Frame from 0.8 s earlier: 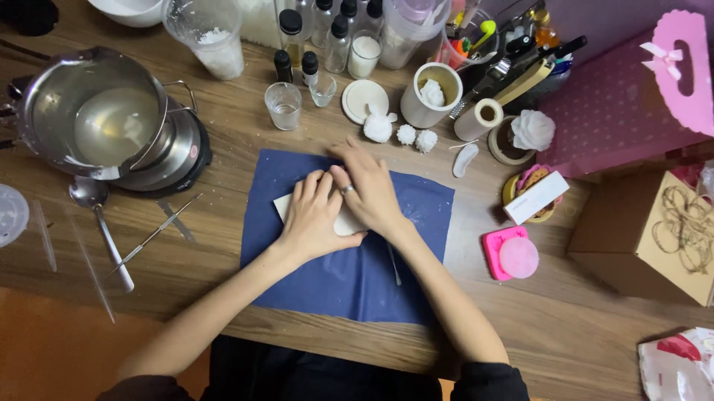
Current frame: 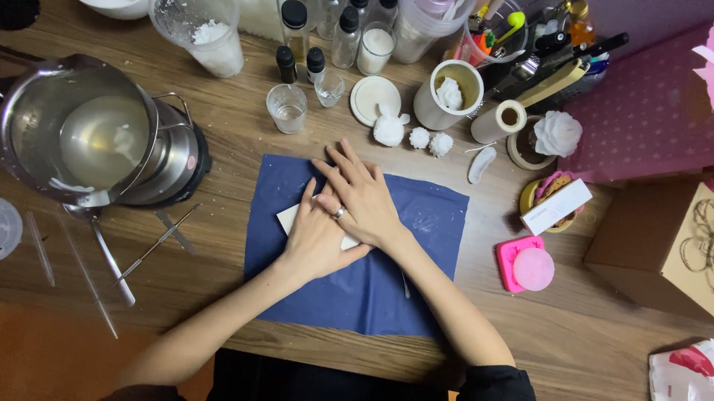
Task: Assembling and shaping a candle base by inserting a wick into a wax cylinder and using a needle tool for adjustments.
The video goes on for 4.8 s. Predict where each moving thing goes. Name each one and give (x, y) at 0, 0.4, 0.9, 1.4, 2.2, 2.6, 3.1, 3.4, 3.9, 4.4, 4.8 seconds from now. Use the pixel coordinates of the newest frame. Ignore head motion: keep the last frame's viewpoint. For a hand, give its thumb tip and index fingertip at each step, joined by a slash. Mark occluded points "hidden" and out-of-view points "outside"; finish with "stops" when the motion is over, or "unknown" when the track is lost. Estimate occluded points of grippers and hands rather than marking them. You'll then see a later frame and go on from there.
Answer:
pale wooden board with two holes: (321, 216) (322, 216) (322, 218) (329, 210) (336, 232) (327, 231) (272, 206) stops
white wax cylinder with wick: hidden hidden hidden hidden (346, 252) (356, 244) (384, 254) (392, 255) (373, 216) stops
thin metal needle tool: (403, 278) (403, 278) (403, 278) (403, 278) (403, 278) (403, 278) (403, 278) (403, 278) (403, 278) (403, 278) (408, 240)
left hand: (371, 246)/(363, 194) (370, 246)/(363, 196) (369, 246)/(362, 198) (365, 248)/(352, 201) (340, 240)/(366, 190) (329, 247)/(351, 185) (318, 226)/(299, 173) (390, 295)/(386, 234) (374, 230)/(373, 199) (372, 238)/(375, 190) (372, 235)/(374, 200)
right hand: (315, 200)/(314, 163) (316, 197)/(314, 160) (317, 192)/(313, 161) (348, 180)/(341, 147) (345, 249)/(356, 251) (357, 239)/(350, 243) (387, 271)/(390, 234) (395, 268)/(399, 242) (383, 217)/(382, 191) (393, 193)/(404, 195) (401, 246)/(410, 243)

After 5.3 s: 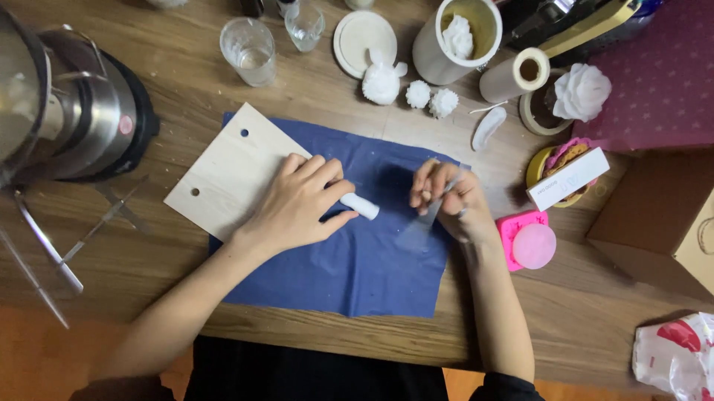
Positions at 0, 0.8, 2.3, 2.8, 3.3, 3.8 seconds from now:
thin metal needle tool: (433, 208) (451, 175) (428, 206) stops
right hand: (447, 202)/(434, 196) (414, 181)/(402, 183) (366, 195)/(369, 198) (367, 197)/(369, 200) (368, 197)/(369, 202) (374, 197)/(374, 201)

